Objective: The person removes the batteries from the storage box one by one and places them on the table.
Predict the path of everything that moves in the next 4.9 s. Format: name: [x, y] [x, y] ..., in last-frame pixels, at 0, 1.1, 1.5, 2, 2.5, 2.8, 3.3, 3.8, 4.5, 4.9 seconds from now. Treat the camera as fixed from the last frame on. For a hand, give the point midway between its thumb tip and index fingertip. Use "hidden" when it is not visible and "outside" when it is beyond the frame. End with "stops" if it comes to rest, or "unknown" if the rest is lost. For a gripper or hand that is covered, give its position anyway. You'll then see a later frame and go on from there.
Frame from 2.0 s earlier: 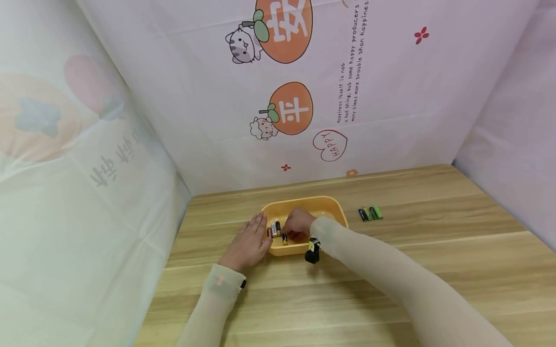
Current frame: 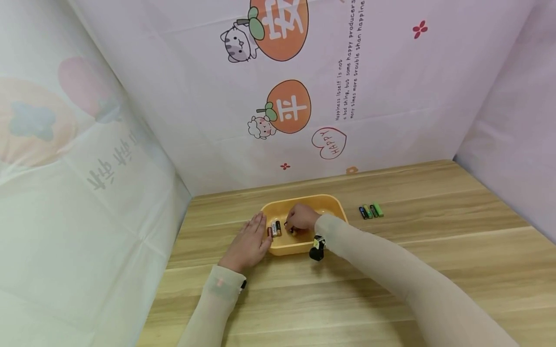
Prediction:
blue and yellow battery: [289, 227] [292, 222] [296, 219] [301, 218] [306, 214] [309, 213] [317, 209] [327, 206] [343, 204] [352, 205]
right hand: [291, 227] [294, 219] [298, 216] [303, 215] [308, 212] [311, 211] [319, 207] [329, 203] [345, 200] [354, 201]

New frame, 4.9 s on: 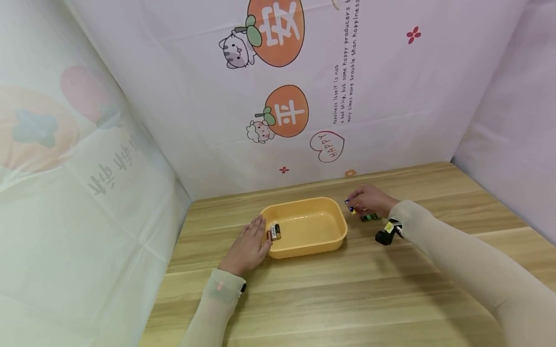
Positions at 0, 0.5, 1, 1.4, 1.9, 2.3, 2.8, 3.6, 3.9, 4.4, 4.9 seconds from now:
blue and yellow battery: [350, 207] [358, 208] [366, 208] [373, 208] [377, 209] stops
right hand: [352, 203] [359, 203] [368, 203] [375, 202] [380, 204] stops

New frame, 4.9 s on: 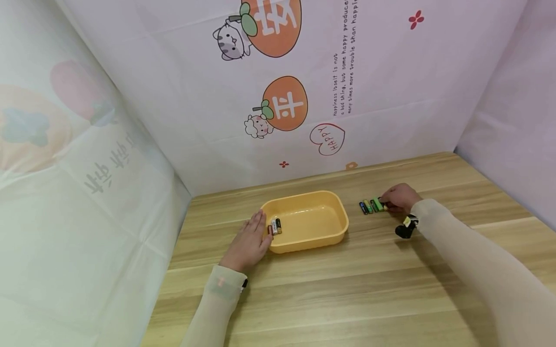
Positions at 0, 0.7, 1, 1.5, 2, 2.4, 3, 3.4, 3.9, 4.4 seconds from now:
right hand: [386, 199] [388, 200] [384, 195] [371, 192] [352, 188] [338, 190] [322, 195] [309, 199] [300, 204] [292, 211]

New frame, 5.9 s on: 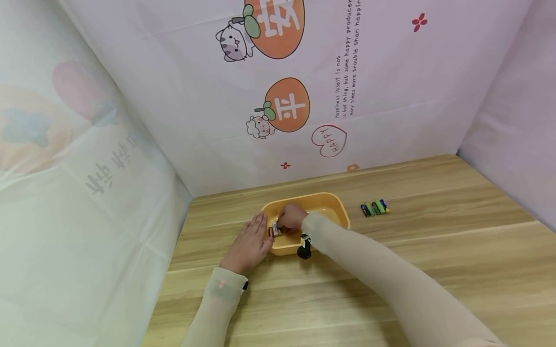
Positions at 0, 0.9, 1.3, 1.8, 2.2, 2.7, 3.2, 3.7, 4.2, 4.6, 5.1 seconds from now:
black and copper battery: [280, 227] [286, 227] [284, 223] [286, 222] [287, 220] [289, 219] [291, 219] [294, 216] [300, 213] [307, 210] [317, 205]
right hand: [283, 226] [290, 225] [287, 222] [288, 221] [288, 218] [290, 217] [292, 217] [296, 214] [302, 210] [309, 207] [319, 202]

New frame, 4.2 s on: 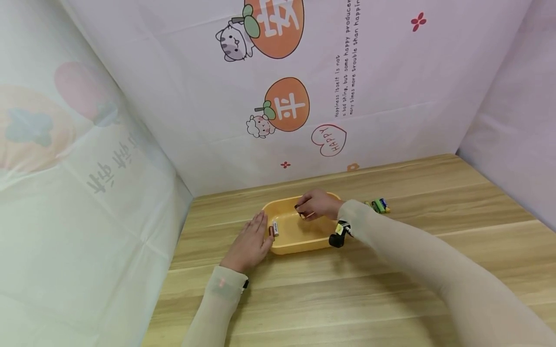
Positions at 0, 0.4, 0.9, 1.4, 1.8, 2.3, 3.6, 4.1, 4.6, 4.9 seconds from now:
black and copper battery: [300, 212] [307, 209] [316, 204] [330, 199] [340, 200] [356, 203] [385, 198] [390, 199] stops
right hand: [302, 209] [309, 206] [319, 201] [332, 195] [343, 195] [359, 199] [388, 192] [393, 194] stops

